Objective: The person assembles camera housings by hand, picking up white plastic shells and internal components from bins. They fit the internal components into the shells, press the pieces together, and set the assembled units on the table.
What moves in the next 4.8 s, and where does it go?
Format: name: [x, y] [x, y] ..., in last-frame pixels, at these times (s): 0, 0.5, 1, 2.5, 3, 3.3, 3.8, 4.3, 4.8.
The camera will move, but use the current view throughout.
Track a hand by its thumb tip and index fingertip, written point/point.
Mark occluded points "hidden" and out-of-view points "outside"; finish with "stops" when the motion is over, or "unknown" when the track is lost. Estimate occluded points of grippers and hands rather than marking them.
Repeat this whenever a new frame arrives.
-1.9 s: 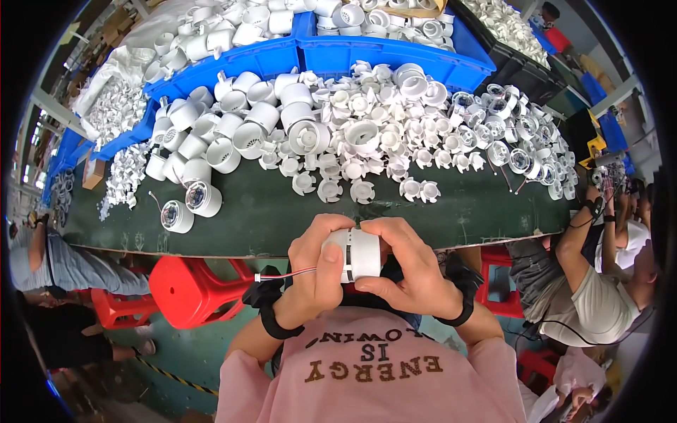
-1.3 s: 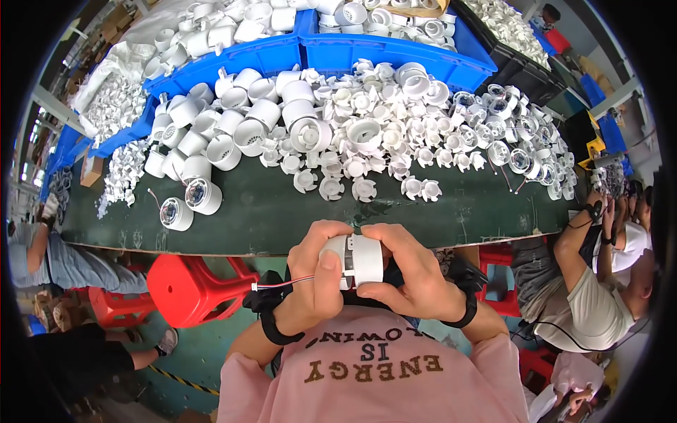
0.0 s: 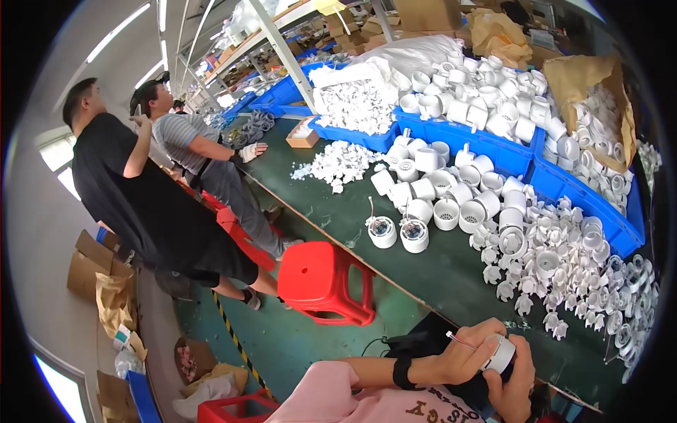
wired camera module: [491, 350] [490, 354] [482, 361] [540, 347] [533, 335] [539, 336] [521, 356] [521, 353] [427, 265]
white plastic inner ring: [502, 355] [502, 359] [493, 364] [538, 335] [528, 324] [529, 322] hidden hidden hidden
white housing shell with bracket: hidden hidden hidden [518, 239] [516, 198] [528, 278] [511, 344] [517, 339] [425, 263]
left hand: [493, 339]/[501, 335] [496, 350]/[494, 343] [494, 356]/[490, 355] [507, 245]/[521, 229] [520, 192]/[512, 180] [531, 267]/[533, 251] [513, 340]/[521, 322] [513, 353]/[525, 319] [431, 260]/[431, 254]
right hand: [489, 369]/[509, 335] [487, 369]/[510, 337] [479, 376]/[498, 347] [522, 353]/[552, 326] [518, 346]/[542, 322] [524, 351]/[547, 319] [498, 376]/[538, 332] [500, 368]/[539, 336] [600, 310]/[608, 287]

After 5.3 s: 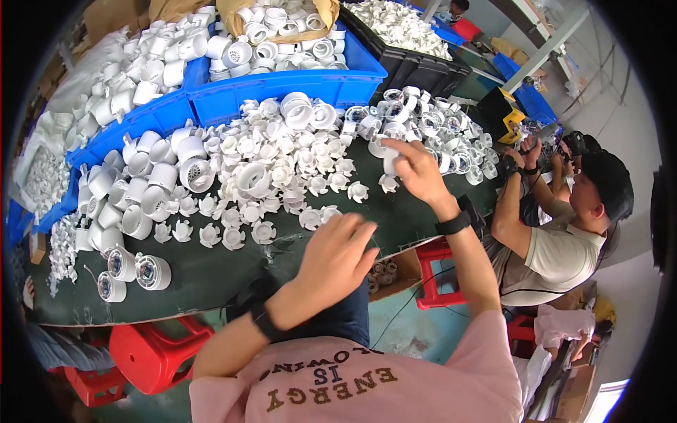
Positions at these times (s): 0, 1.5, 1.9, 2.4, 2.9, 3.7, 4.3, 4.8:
wired camera module: [392, 161] [386, 189] [386, 192] [305, 279] [235, 287] [265, 283] [276, 276] [276, 290]
white pronged plastic insert: [388, 184] [388, 184] [352, 213] [305, 251] [262, 285] [293, 280] [292, 274] hidden
white plastic inner ring: [323, 116] [323, 116] [323, 116] [323, 116] [323, 116] [328, 133] [300, 271] [304, 289]
left hand: [366, 248]/[366, 224] [289, 302]/[291, 298] [301, 299]/[304, 296] [323, 292]/[301, 247] [221, 271]/[243, 264] [254, 261]/[281, 263] [265, 258]/[283, 251] [268, 276]/[287, 263]
right hand: [400, 163]/[388, 144] [390, 196]/[391, 175] [386, 202]/[385, 178] [307, 291]/[294, 241] [221, 170]/[207, 149] [340, 136]/[339, 121] [296, 291]/[288, 247] [298, 311]/[293, 265]

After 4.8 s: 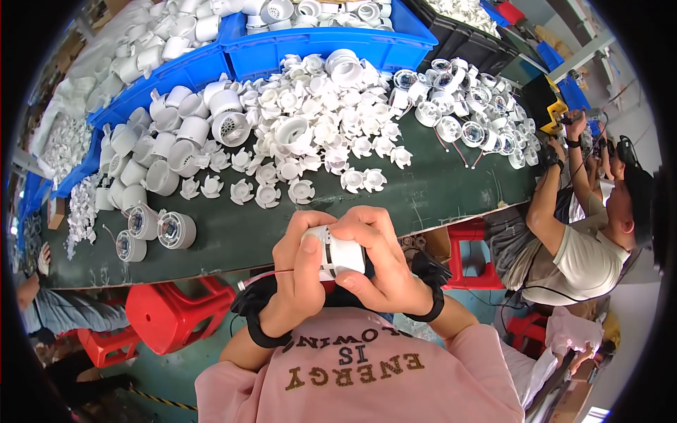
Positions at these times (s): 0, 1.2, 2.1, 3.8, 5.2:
wired camera module: [316, 254] [296, 221] [337, 230] [215, 243] [185, 233]
white plastic inner ring: [347, 255] [311, 212] [323, 220] hidden hidden
white housing shell with bracket: [231, 128] [231, 128] [231, 99] [213, 240] [192, 233]
wired camera module: [447, 129] [447, 129] [447, 129] [452, 129] [408, 151]
left hand: [310, 237]/[330, 225] [296, 207]/[305, 197] [245, 90]/[227, 93] [222, 237]/[213, 220] [307, 253]/[307, 233]
right hand: [337, 279]/[338, 227] [312, 247]/[327, 185] [326, 245]/[331, 199] [440, 147]/[443, 122] [415, 160]/[419, 136]

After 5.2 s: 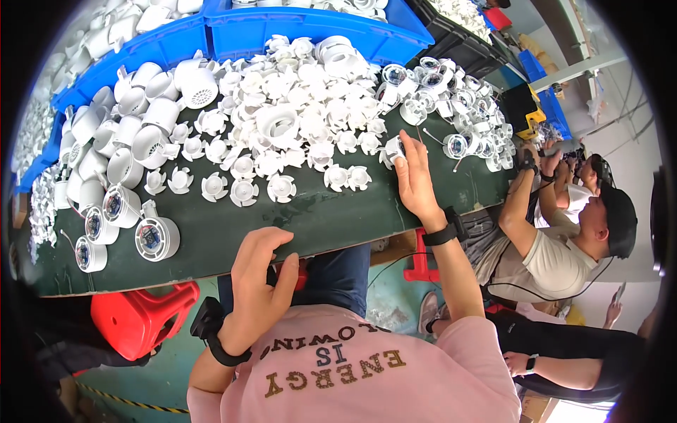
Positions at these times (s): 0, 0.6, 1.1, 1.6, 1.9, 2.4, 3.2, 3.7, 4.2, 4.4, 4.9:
wired camera module: [395, 150] [317, 231] [221, 233] [293, 234] [304, 253] [317, 259] [278, 223] [306, 251] [357, 207] [398, 217] [381, 226]
white pronged plastic insert: [385, 157] [339, 226] [243, 233] [311, 224] [314, 238] hidden hidden hidden hidden hidden hidden
white plastic inner ring: [279, 124] [279, 124] [290, 117] [334, 242] [339, 242] [335, 246] [289, 198] [306, 234] [338, 193] [343, 194] [358, 199]
white housing shell with bracket: [197, 86] [197, 86] [197, 86] [197, 86] [197, 86] [197, 86] [197, 86] [197, 86] [197, 86] [228, 90] [176, 89]
left hand: [289, 258]/[290, 238] [317, 238]/[312, 193] [205, 215]/[230, 195] [291, 210]/[299, 198] [306, 230]/[309, 212] [313, 248]/[312, 215] [256, 182]/[296, 178] [285, 202]/[315, 193] [339, 191]/[351, 180] [259, 109]/[232, 91] [192, 90]/[165, 75]
right hand: [398, 159]/[403, 133] [349, 217]/[336, 193] [296, 141]/[303, 142] [333, 237]/[329, 205] [348, 211]/[321, 214] [348, 209]/[315, 220] [367, 171]/[341, 143] [298, 195]/[271, 190] [333, 216]/[351, 170] [359, 222]/[375, 182] [369, 233]/[351, 208]

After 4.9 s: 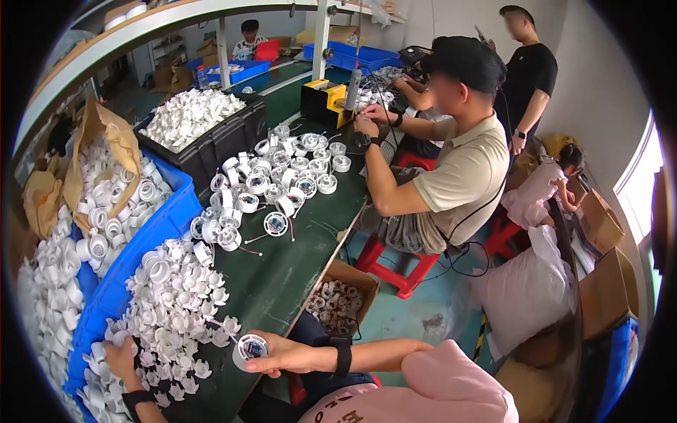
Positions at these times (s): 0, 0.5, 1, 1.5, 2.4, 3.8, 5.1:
wired camera module: [252, 351] [230, 349] [247, 383] [249, 405] [243, 422] outside outside
white housing shell with bracket: [120, 344] [197, 369] [212, 403] [221, 422] [222, 421] outside outside
wired camera module: [230, 238] [230, 238] [230, 238] [230, 238] [230, 238] [236, 244] [231, 309]
left hand: [127, 339]/[107, 340] [211, 383]/[181, 356] [218, 401]/[192, 375] outside/[208, 403] outside/[216, 405] [240, 346]/[222, 327] [280, 411]/[251, 395]
right hand: [246, 363]/[239, 349] [229, 372]/[210, 336] [257, 408]/[213, 373] outside/[221, 396] [251, 421]/[227, 404] [248, 248]/[233, 235] [242, 303]/[230, 290]

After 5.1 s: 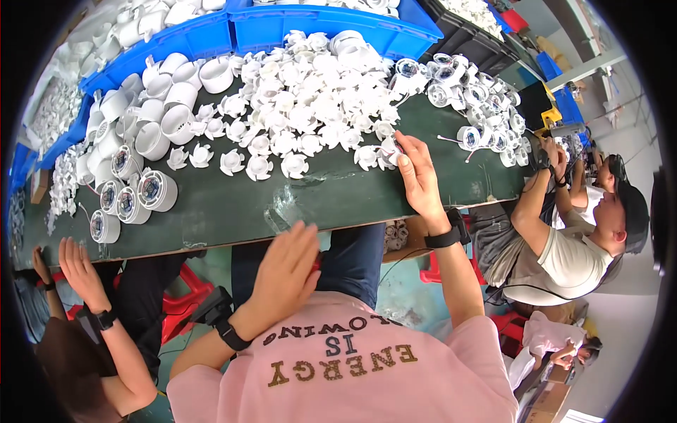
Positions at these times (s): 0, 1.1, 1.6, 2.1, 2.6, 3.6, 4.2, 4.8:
wired camera module: [391, 150] [309, 174] [295, 171] [280, 193] [285, 211] [301, 170] [285, 173] [278, 187]
white pronged plastic insert: [384, 159] [319, 193] [320, 167] [307, 191] [304, 209] hidden hidden hidden
white plastic inner ring: [353, 55] [354, 52] [336, 150] [335, 190] [326, 207] [299, 152] [269, 178] hidden
white housing shell with bracket: [151, 141] [151, 141] [151, 141] [151, 141] [151, 141] [151, 141] [151, 142] [249, 187]
left hand: [311, 271]/[311, 234] [303, 169]/[305, 173] [300, 154]/[306, 160] [280, 172]/[298, 166] [278, 198]/[302, 180] [296, 210]/[272, 149] [162, 152]/[154, 138] [263, 215]/[275, 160]
right hand: [401, 156]/[398, 136] [364, 60]/[364, 37] [340, 138]/[354, 139] [335, 212]/[334, 160] [327, 232]/[324, 174] [284, 176]/[300, 128] [285, 188]/[280, 150] [278, 221]/[271, 158]

